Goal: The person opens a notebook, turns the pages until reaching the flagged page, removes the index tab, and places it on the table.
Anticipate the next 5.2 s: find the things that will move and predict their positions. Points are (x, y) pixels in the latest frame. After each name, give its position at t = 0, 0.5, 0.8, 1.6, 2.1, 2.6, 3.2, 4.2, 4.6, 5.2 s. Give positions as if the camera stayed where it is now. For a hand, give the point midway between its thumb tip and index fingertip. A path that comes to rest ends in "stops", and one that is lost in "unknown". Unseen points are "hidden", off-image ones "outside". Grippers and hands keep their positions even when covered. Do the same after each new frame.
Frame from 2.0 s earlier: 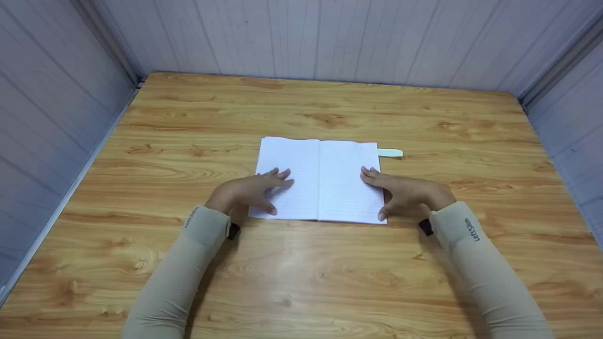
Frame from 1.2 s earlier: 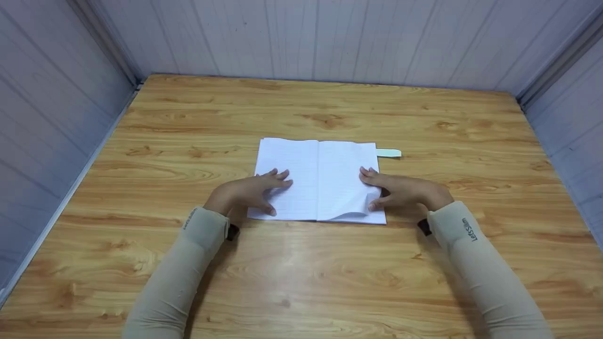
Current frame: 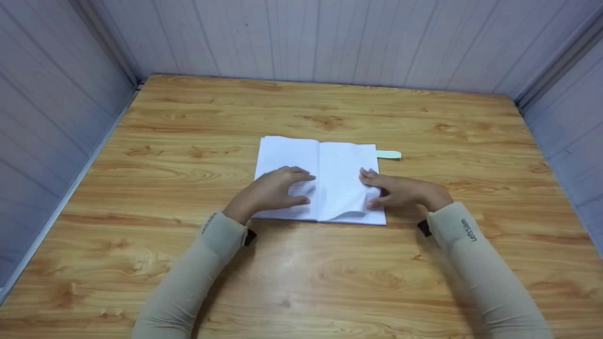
left hand: (309, 189) (342, 194) (351, 201) (354, 205) (351, 198) (347, 186) (331, 165) (312, 163) (303, 175) (291, 179)

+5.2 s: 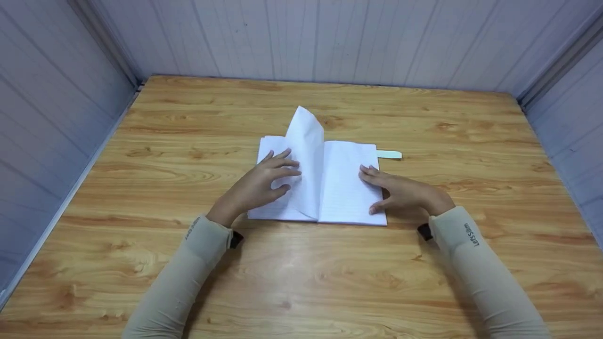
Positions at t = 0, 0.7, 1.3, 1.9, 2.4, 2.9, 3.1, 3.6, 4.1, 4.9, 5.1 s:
left hand: (291, 180) (278, 199) stops

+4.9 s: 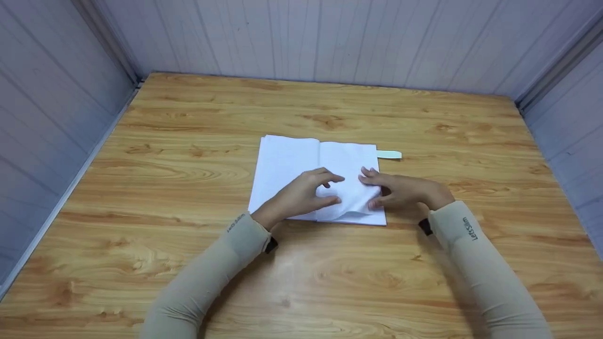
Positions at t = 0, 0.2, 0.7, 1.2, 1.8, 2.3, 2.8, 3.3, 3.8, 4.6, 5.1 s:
left hand: (339, 189) (349, 197) (357, 207) (354, 206) (352, 200) (348, 182) (328, 165) (310, 157) (304, 157) (291, 181) (278, 195)

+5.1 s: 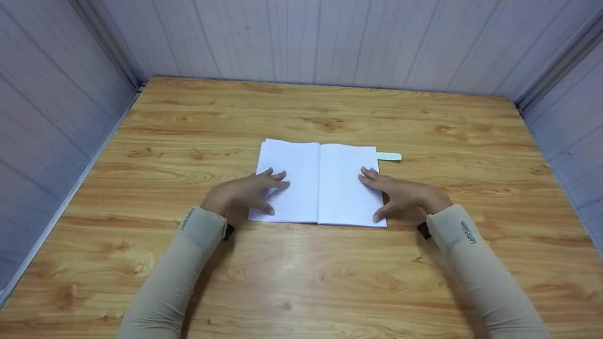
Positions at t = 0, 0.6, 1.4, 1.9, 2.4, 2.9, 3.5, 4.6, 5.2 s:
left hand: (279, 197) (277, 197) (278, 197) (277, 198) (279, 197) (290, 188) (328, 193) (356, 208) (355, 207)

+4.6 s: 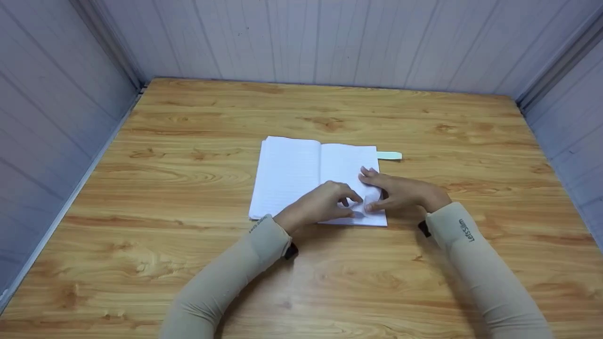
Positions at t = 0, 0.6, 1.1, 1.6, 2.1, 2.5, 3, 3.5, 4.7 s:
left hand: (356, 207) (355, 206) (351, 199) (344, 183) (329, 166) (310, 161) (299, 161) (293, 166) (282, 193)
right hand: (360, 191) (360, 190) (366, 183) (370, 167) (372, 163) (369, 170) unknown

